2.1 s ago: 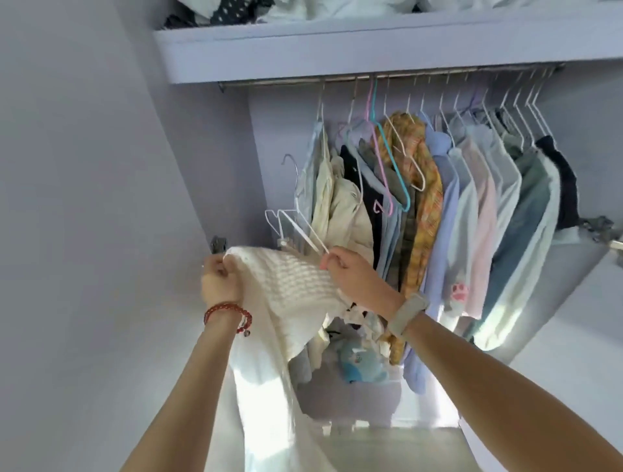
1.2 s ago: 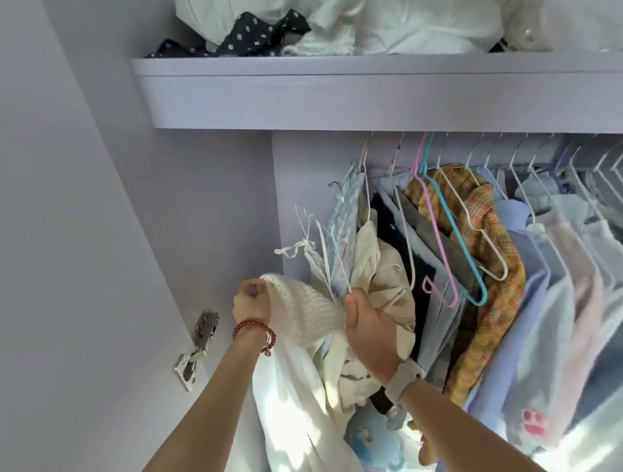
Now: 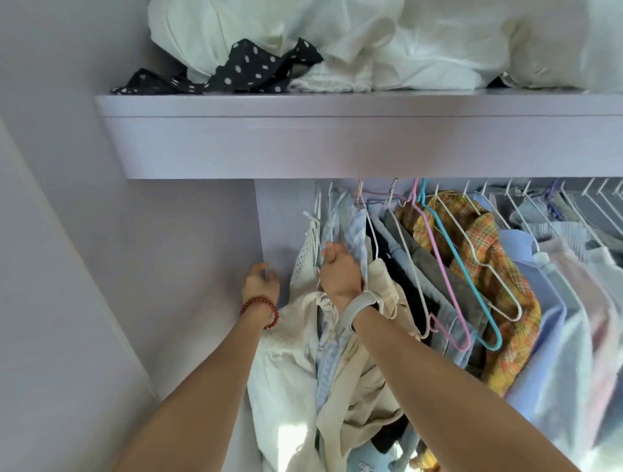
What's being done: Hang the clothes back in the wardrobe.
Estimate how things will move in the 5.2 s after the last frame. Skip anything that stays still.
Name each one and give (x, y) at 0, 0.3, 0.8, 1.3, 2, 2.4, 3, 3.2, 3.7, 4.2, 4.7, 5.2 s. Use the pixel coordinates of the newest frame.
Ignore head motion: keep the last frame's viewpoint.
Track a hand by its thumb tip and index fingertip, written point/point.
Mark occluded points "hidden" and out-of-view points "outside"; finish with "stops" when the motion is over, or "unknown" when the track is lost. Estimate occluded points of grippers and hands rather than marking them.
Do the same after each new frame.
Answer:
white smocked dress: (287, 375) (286, 407) (277, 408) (321, 330) stops
white wire hanger: (328, 219) (327, 223) (326, 230) (309, 251) stops
left hand: (269, 271)/(265, 266) (289, 285)/(297, 280) (326, 291)/(327, 290) (487, 421)/(476, 376) unknown
right hand: (333, 243)/(326, 250) (331, 238)/(314, 258) (336, 272)/(329, 258) (601, 468)/(570, 415) unknown

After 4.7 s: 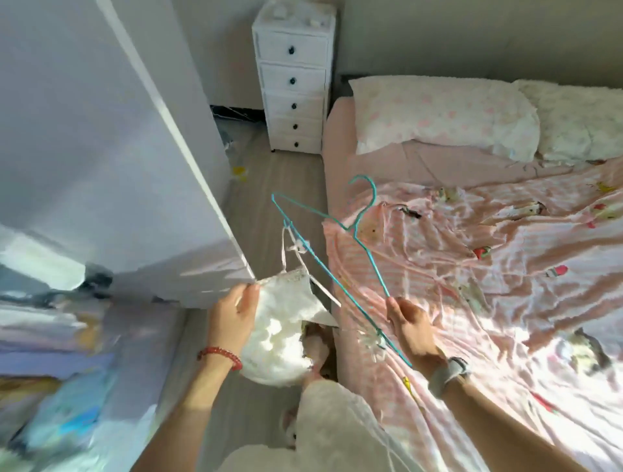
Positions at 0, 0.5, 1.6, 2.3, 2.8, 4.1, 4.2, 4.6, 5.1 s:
cream dress with beaded trim: (277, 331) (223, 439) outside outside outside outside hidden outside outside
teal hanger: (343, 253) (289, 294) outside hidden outside hidden hidden hidden hidden
left hand: (253, 285)/(255, 299) (159, 413)/(167, 439) outside unknown
right hand: (386, 299)/(390, 321) (322, 342)/(327, 364) (109, 386)/(125, 404) unknown

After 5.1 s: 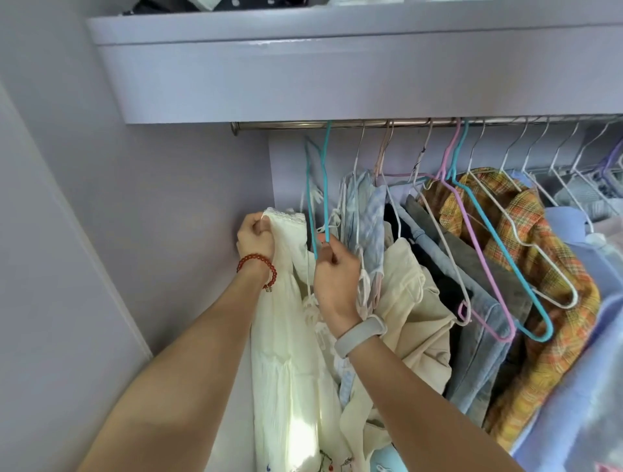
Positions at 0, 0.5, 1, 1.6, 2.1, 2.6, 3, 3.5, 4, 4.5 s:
cream dress with beaded trim: (290, 346) (290, 352) (298, 400) (305, 470) (305, 470) (298, 445) (311, 454) outside outside outside
teal hanger: (319, 195) (322, 215) (325, 225) (331, 232) (309, 234) (304, 246) (313, 233) (321, 237) (303, 236) (306, 233)
left hand: (262, 218)/(267, 218) (273, 235)/(280, 233) (278, 255)/(286, 250) (335, 284)/(321, 280) (287, 291)/(296, 291) (280, 291)/(289, 295) (292, 296)/(303, 298) (311, 297)/(319, 295) (279, 287)/(291, 285) (282, 287)/(296, 285)
right hand: (327, 247)/(314, 234) (333, 252)/(320, 243) (331, 248)/(326, 243) (332, 273)/(325, 259) (299, 403)/(295, 386) (275, 371)/(276, 374) (318, 373)/(307, 390) (343, 356)/(344, 359) (305, 330)/(295, 319) (286, 321)/(279, 311)

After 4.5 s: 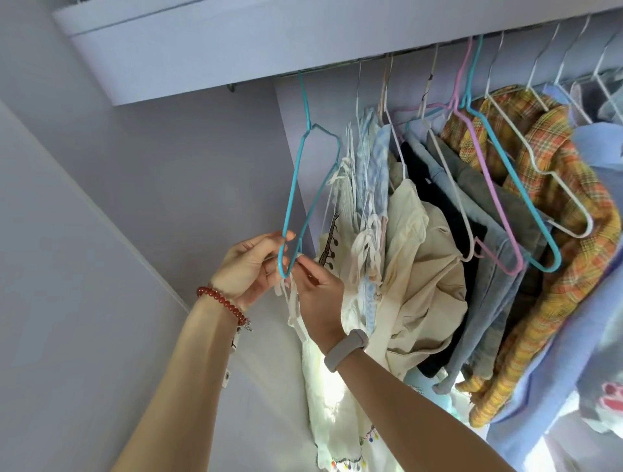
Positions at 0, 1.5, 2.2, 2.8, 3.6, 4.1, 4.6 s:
white smocked dress: (346, 263) (298, 317) (304, 301) stops
white wire hanger: (358, 146) (265, 165) (280, 182) stops
cream dress with beaded trim: (333, 394) (287, 364) (280, 282) stops
teal hanger: (306, 185) (257, 173) (259, 190) stops
bunch of hanging shirts and trousers: (535, 263) (535, 263) (549, 261) (524, 286) (610, 274) outside outside
left hand: (286, 237)/(296, 235) (248, 223)/(261, 230) (455, 215)/(443, 193) (399, 194)/(389, 174) (578, 191)/(551, 169) outside/(566, 146) outside/(588, 146)
right hand: (295, 266)/(289, 259) (283, 206)/(283, 215) (531, 199)/(539, 171) (498, 205)/(485, 185) outside outside outside

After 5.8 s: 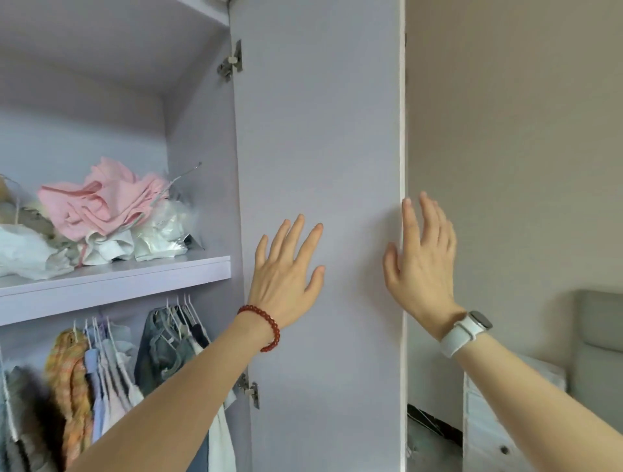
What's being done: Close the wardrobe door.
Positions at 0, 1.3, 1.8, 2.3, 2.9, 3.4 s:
plain wardrobe door: (321, 234) (154, 223) (158, 225) stops
left hand: (317, 264)/(316, 226) (28, 295)/(24, 243) outside unknown
right hand: (396, 245)/(405, 205) (102, 325)/(63, 285) (69, 328)/(49, 307) unknown

